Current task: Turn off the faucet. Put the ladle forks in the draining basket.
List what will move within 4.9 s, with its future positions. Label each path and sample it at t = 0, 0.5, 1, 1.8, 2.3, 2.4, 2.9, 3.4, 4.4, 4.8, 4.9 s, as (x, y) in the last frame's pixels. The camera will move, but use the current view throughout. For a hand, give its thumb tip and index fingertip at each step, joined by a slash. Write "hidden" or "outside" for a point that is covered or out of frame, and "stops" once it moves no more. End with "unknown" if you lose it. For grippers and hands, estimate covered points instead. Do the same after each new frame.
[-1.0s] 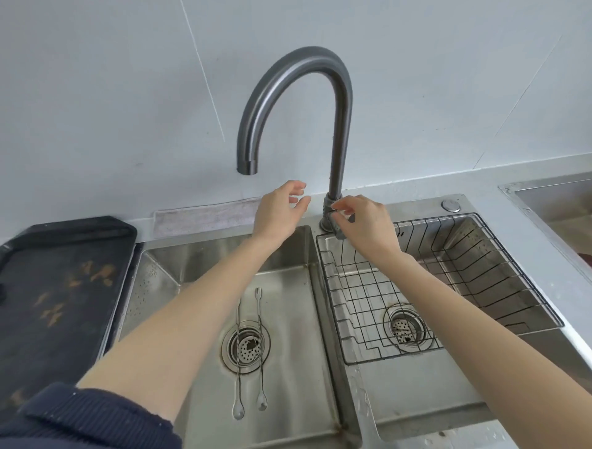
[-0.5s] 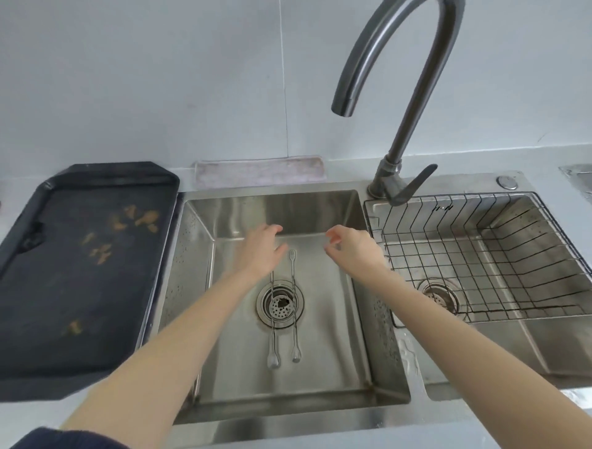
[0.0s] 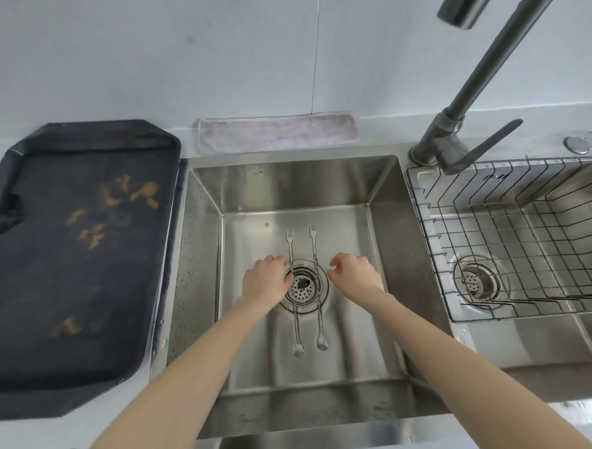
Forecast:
long twisted steel ladle fork: (317, 288) (318, 287) (318, 288) (346, 240) (472, 215) (495, 213) outside (564, 234) (487, 222) stops
long twisted steel ladle fork: (294, 293) (294, 291) (294, 289) (300, 247) (361, 239) (373, 239) (431, 231) (419, 227) (402, 215) stops
left hand: (290, 272)/(284, 261) (297, 281)/(285, 283) (295, 280)/(289, 286) (303, 237)/(302, 243) (366, 231)/(366, 240) (380, 228)/(376, 236) (441, 222)/(430, 229) (429, 216)/(421, 224) (402, 209)/(410, 215) stops
right hand: (332, 269)/(331, 263) (314, 279)/(324, 280) (319, 281)/(321, 281) (353, 236)/(348, 236) (478, 211)/(467, 214) (507, 211)/(494, 212) outside/(591, 224) (575, 227)/(561, 228) (504, 218)/(487, 215) stops

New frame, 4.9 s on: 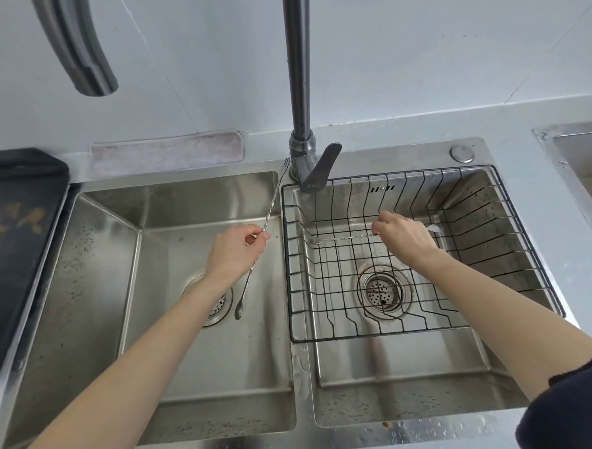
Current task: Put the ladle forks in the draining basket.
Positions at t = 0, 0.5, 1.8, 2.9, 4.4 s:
long twisted steel ladle fork: (260, 238) (257, 240) (269, 251) (393, 256) (385, 265)
left hand: (263, 231)/(270, 239) (257, 234)/(267, 240) (270, 241)/(274, 241) (330, 244)/(333, 224) (358, 284)/(362, 258)
right hand: (392, 230)/(379, 225) (397, 230)/(382, 226) (275, 271)/(282, 264) (402, 250)/(395, 248) (414, 258)/(410, 257)

